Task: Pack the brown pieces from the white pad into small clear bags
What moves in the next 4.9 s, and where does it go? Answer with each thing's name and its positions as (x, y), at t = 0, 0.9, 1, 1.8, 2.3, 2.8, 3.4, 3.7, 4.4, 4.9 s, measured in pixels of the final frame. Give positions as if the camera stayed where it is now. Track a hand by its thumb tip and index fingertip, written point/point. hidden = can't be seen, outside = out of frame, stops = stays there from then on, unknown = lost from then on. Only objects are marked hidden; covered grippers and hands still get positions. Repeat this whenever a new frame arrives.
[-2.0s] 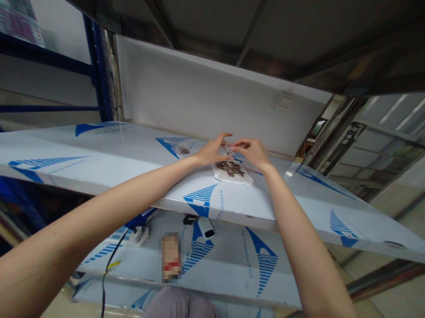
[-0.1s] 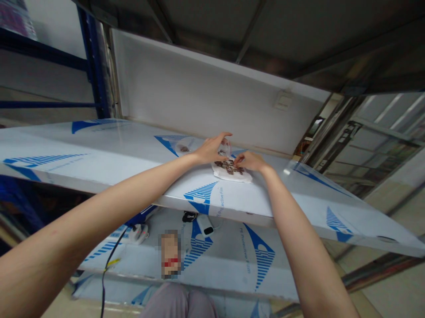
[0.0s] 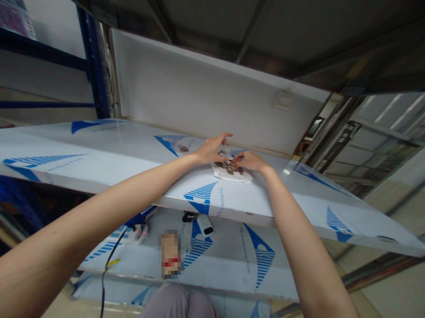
left hand: (227, 160)/(233, 136) (227, 161)/(233, 139) (226, 161)/(232, 138) (225, 160)/(230, 140) (226, 160)/(230, 139) (226, 160)/(230, 139) (225, 160)/(229, 139) (227, 159)/(231, 139) (223, 138)/(224, 136) (223, 137)/(222, 129)
right hand: (236, 165)/(232, 167) (236, 144)/(234, 148) (239, 150)/(237, 151) (238, 165)/(236, 165) (231, 148)/(230, 147) (239, 155)/(237, 155) (235, 158)/(235, 159) (228, 149)/(227, 151) (230, 143)/(231, 144) (232, 144)/(234, 141)

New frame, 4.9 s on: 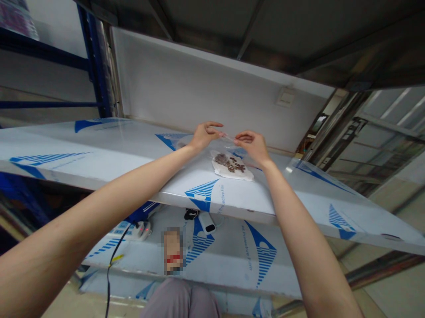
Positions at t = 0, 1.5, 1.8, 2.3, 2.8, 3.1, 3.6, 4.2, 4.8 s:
small clear zip bag: (224, 149) (226, 153) (225, 152) (186, 147) (184, 143) stops
small clear zip bag: hidden hidden hidden (248, 158) (228, 148) (224, 149) (223, 150) (227, 147) (226, 146)
left hand: (223, 134)/(223, 127) (230, 136)/(229, 140) (228, 137)/(227, 142) (193, 129)/(192, 133) (225, 143)/(221, 149) (224, 143)/(224, 146) (227, 141)/(223, 145) (227, 143)/(226, 134) (229, 149)/(229, 127)
right hand: (233, 141)/(235, 138) (233, 140)/(242, 134) (232, 139)/(237, 134) (253, 163)/(251, 163) (233, 143)/(230, 142) (226, 146)/(225, 141) (224, 146)/(222, 150) (231, 144)/(228, 148) (230, 142)/(228, 147)

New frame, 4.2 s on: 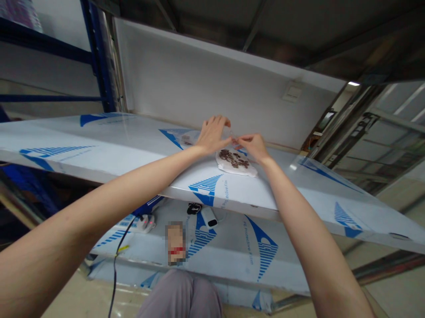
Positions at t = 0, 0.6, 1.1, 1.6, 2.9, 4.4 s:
left hand: (231, 139)/(230, 129) (232, 145)/(233, 122) (231, 145)/(233, 124) (234, 146)/(235, 134) (234, 151)/(236, 140) (233, 152)/(236, 141)
right hand: (235, 140)/(232, 144) (234, 138)/(231, 143) (247, 164)/(246, 162) (244, 150)/(244, 151) (237, 142)/(236, 142) (248, 155)/(248, 156)

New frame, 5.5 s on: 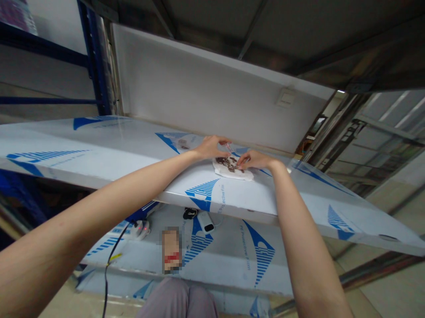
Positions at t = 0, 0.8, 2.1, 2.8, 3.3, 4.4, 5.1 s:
small clear zip bag: (225, 149) (225, 150) (231, 146) (230, 146) (230, 151) (226, 148) (200, 149)
left hand: (229, 154)/(231, 144) (231, 154)/(232, 143) (228, 133)/(228, 136) (229, 132)/(228, 136) (234, 136)/(233, 140) (226, 131)/(225, 136) unknown
right hand: (241, 168)/(239, 167) (229, 145)/(228, 148) (239, 139)/(243, 130) (236, 137)/(241, 129) (234, 138)/(244, 131) (237, 138)/(244, 131) (253, 164)/(251, 163)

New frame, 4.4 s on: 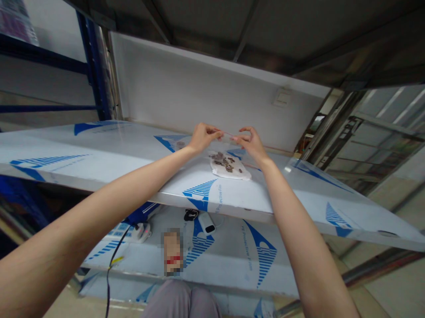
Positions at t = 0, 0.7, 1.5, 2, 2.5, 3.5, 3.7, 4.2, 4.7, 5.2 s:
small clear zip bag: (222, 148) (197, 150) (173, 152) stops
small clear zip bag: hidden (247, 161) (225, 152) (222, 146) (220, 152) (224, 149) (225, 145) (225, 145) (219, 142) (220, 143)
right hand: (234, 138)/(240, 132) (250, 163)/(250, 162) (229, 146)/(226, 146) (227, 143)/(225, 136) (222, 147)/(219, 149) (228, 148)/(226, 151) (230, 147)/(227, 149) (227, 147)/(225, 149) (229, 158)/(227, 157) (227, 164)/(225, 163)

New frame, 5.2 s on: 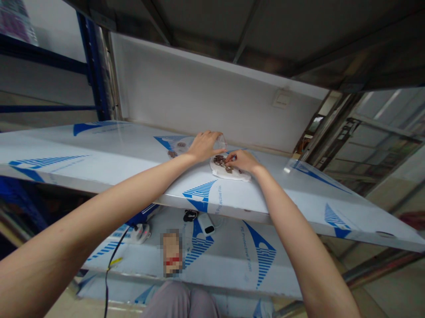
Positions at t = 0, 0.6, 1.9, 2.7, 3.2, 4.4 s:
left hand: (225, 149)/(221, 135) (229, 154)/(227, 142) stops
right hand: (227, 165)/(225, 164) (228, 143)/(227, 144) (229, 140)/(228, 142) (232, 148)/(231, 149) (232, 138)/(229, 140) (225, 143)/(223, 143)

